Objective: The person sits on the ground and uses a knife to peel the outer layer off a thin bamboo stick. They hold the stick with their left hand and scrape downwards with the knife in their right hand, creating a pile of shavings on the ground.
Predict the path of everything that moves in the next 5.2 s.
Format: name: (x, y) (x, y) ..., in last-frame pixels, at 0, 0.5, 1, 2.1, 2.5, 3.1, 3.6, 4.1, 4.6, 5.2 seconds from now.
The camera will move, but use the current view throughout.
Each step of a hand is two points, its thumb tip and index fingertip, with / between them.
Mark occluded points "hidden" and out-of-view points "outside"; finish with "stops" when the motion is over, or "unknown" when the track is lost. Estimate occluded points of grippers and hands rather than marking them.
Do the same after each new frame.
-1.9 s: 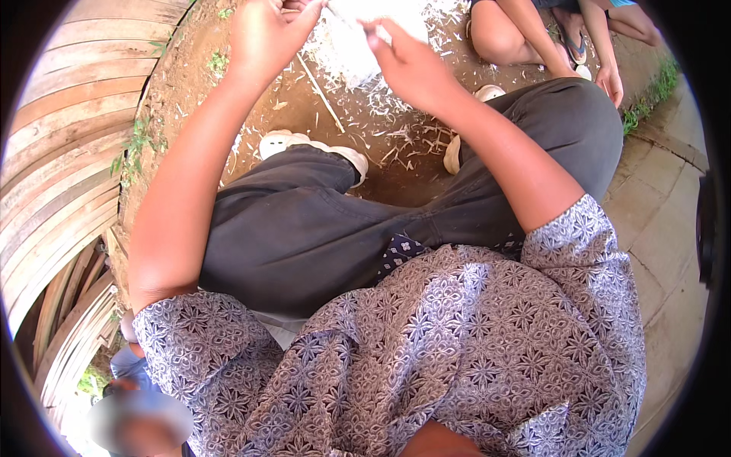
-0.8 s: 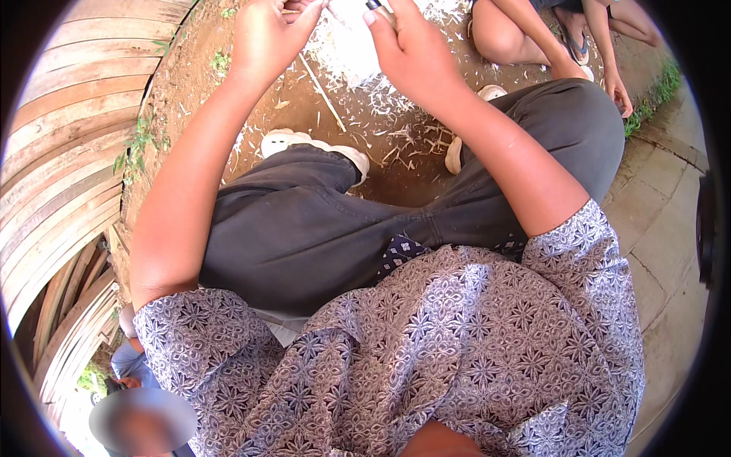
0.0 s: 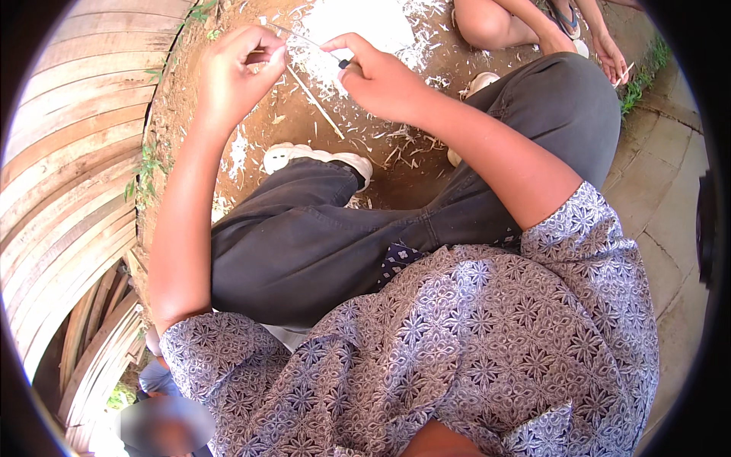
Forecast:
small knife with wooden handle: (322, 50) (305, 32) (302, 31) (330, 13) (325, 7) (343, 51) (324, 31) (317, 5) (323, 9) (315, 8)
thin bamboo stick: (281, 46) (290, 42) (294, 44) (296, 17) (298, 19) (297, 28) (289, 25) (287, 33) stops
left hand: (281, 48)/(276, 45) (275, 47)/(271, 46) (285, 46)/(279, 44) (289, 31)/(281, 27) (297, 33)/(291, 29) (291, 35)/(283, 32) (286, 35)/(279, 33) (278, 37)/(274, 33) (275, 36)/(269, 35) (274, 38)/(266, 38)
right hand: (346, 73)/(331, 51) (331, 56)/(325, 39) (325, 51)/(317, 36) (352, 57)/(346, 34) (349, 54)/(343, 29) (355, 74)/(351, 49) (344, 59)/(338, 34) (334, 45)/(331, 17) (336, 38)/(334, 18) (333, 57)/(329, 27)

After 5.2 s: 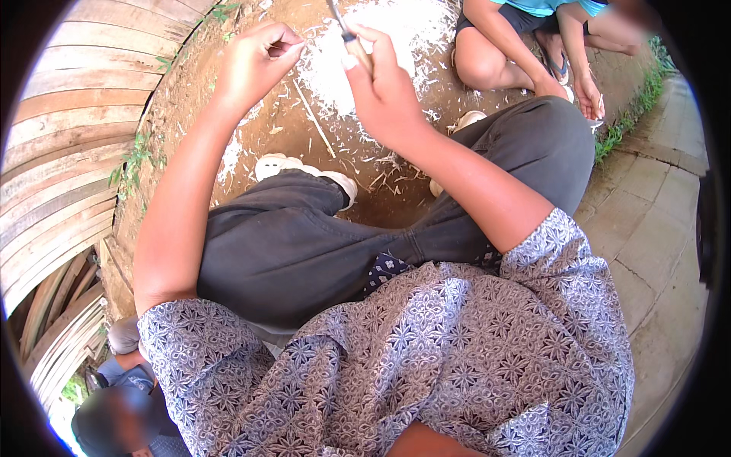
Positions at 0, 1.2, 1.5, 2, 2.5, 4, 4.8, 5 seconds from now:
small knife with wooden handle: (344, 27) (330, 42) (337, 47) (332, 51) (340, 63) (340, 65) (374, 60) (354, 49)
right hand: (350, 73)/(351, 47) (343, 76)/(338, 56) (351, 76)/(345, 56) (342, 76)/(340, 55) (353, 75)/(348, 56) (352, 83)/(350, 66) (379, 80)/(381, 67) (361, 75)/(357, 50)

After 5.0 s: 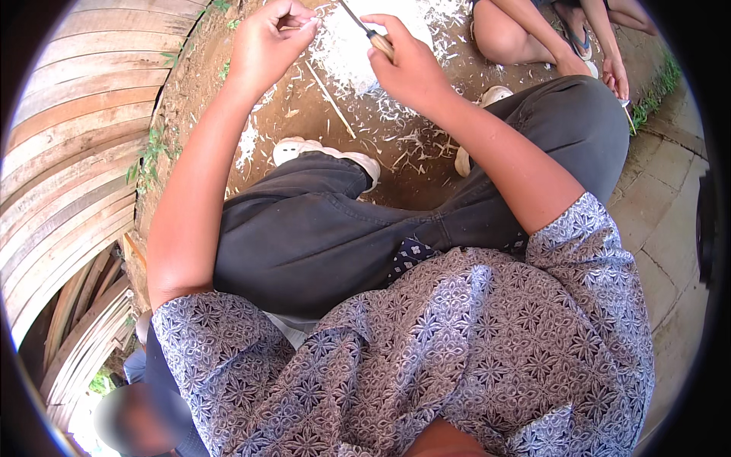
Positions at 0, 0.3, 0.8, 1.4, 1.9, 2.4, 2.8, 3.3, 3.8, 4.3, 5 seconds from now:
small knife with wooden handle: (363, 26) (384, 67) (345, 21) (379, 53) (365, 25) (348, 19) (376, 47) (350, 21) (363, 37) (382, 23) (397, 61)
thin bamboo stick: (316, 22) (321, 22) (323, 21) (325, 24) (327, 26) (316, 27) (316, 21) (324, 18) (326, 23) (329, 20) (334, 16)
left hand: (314, 23)/(306, 21) (317, 23)/(311, 21) (312, 24)/(306, 21) (318, 25)/(311, 23) (318, 25)/(308, 27) (305, 24)/(296, 28) (306, 20)/(298, 18) (316, 15)/(305, 18) (317, 15)/(305, 17) (325, 11)/(304, 18) (329, 11)/(309, 16)
right hand: (373, 53)/(367, 27) (394, 84)/(384, 68) (358, 47)/(349, 24) (380, 62)/(374, 45) (366, 45)/(361, 29) (351, 44)/(344, 21) (388, 65)/(384, 56) (361, 39)/(351, 20) (381, 53)/(374, 39) (372, 26)/(365, 7) (402, 70)/(398, 59)

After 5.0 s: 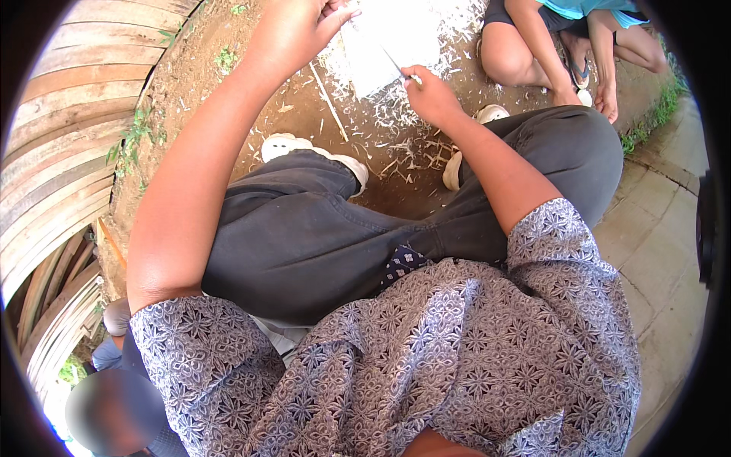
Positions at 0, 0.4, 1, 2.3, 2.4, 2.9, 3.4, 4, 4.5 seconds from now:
small knife with wooden handle: (400, 70) (386, 67) (367, 48) (366, 52) (365, 54) (347, 38) (377, 73) (392, 56) (361, 19)
thin bamboo stick: (353, 16) (349, 29) hidden hidden hidden (320, 25) (312, 26) (334, 29) (345, 45)
left hand: (349, 9)/(328, 12) (349, 16)/(324, 17) (333, 8)/(308, 15) (330, 14)/(308, 22) (322, 16)/(300, 24) (321, 25)/(304, 27) (311, 27)/(293, 30) (334, 33)/(311, 32) (337, 49)/(317, 47)
right hand: (405, 79)/(401, 68) (393, 82)/(391, 71) (375, 68)/(374, 51) (369, 64)/(366, 49) (366, 70)/(363, 54) (363, 59)/(358, 43) (382, 83)/(381, 68) (384, 67)/(388, 65) (352, 44)/(355, 51)

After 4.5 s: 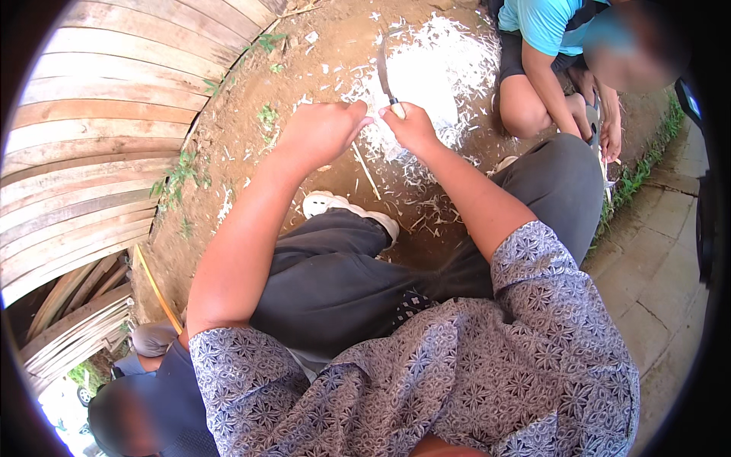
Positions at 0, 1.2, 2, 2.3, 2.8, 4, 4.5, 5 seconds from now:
small knife with wooden handle: (386, 87) (374, 109) (370, 110) (378, 121) (382, 138) (396, 97) (420, 120) (381, 115)
thin bamboo stick: (372, 118) (353, 96) (355, 96) (336, 101) (340, 86) (373, 100) (346, 91) (346, 84)
left hand: (366, 122)/(349, 119) (353, 97)/(344, 118) (353, 93)/(340, 106) (330, 90)/(318, 108) (341, 85)/(332, 107) (369, 101)/(358, 105) (348, 92)/(336, 104) (350, 86)/(337, 104)
right hand: (380, 112)/(383, 117) (373, 117)/(375, 112) (374, 118)/(377, 116) (385, 133)/(389, 130) (386, 131)/(382, 137) (382, 109)/(387, 113) (410, 121)/(420, 111) (386, 127)/(392, 121)

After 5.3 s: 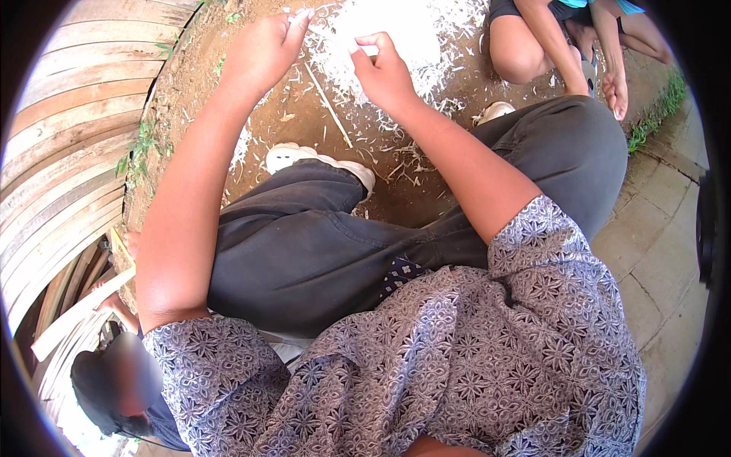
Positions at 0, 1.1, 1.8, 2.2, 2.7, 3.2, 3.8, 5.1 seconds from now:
small knife with wooden handle: (363, 47) (389, 84) (383, 74) (371, 58) (362, 50) (338, 45) (418, 70) (371, 55)
thin bamboo stick: (310, 14) (303, 18) (306, 24) (308, 27) (329, 38) (303, 34) (311, 36) (346, 50)
left hand: (312, 15)/(287, 41) (299, 13)/(276, 46) (308, 14)/(281, 38) (310, 29)/(295, 34) (320, 41)/(300, 48) (300, 34)/(286, 53) (312, 42)/(297, 53) (353, 52)/(333, 60)
right hand: (350, 53)/(358, 47) (377, 81)/(385, 76) (379, 81)/(387, 79) (376, 77)/(378, 59) (379, 58)/(362, 42) (365, 56)/(345, 43) (440, 88)/(434, 77) (388, 76)/(395, 73)

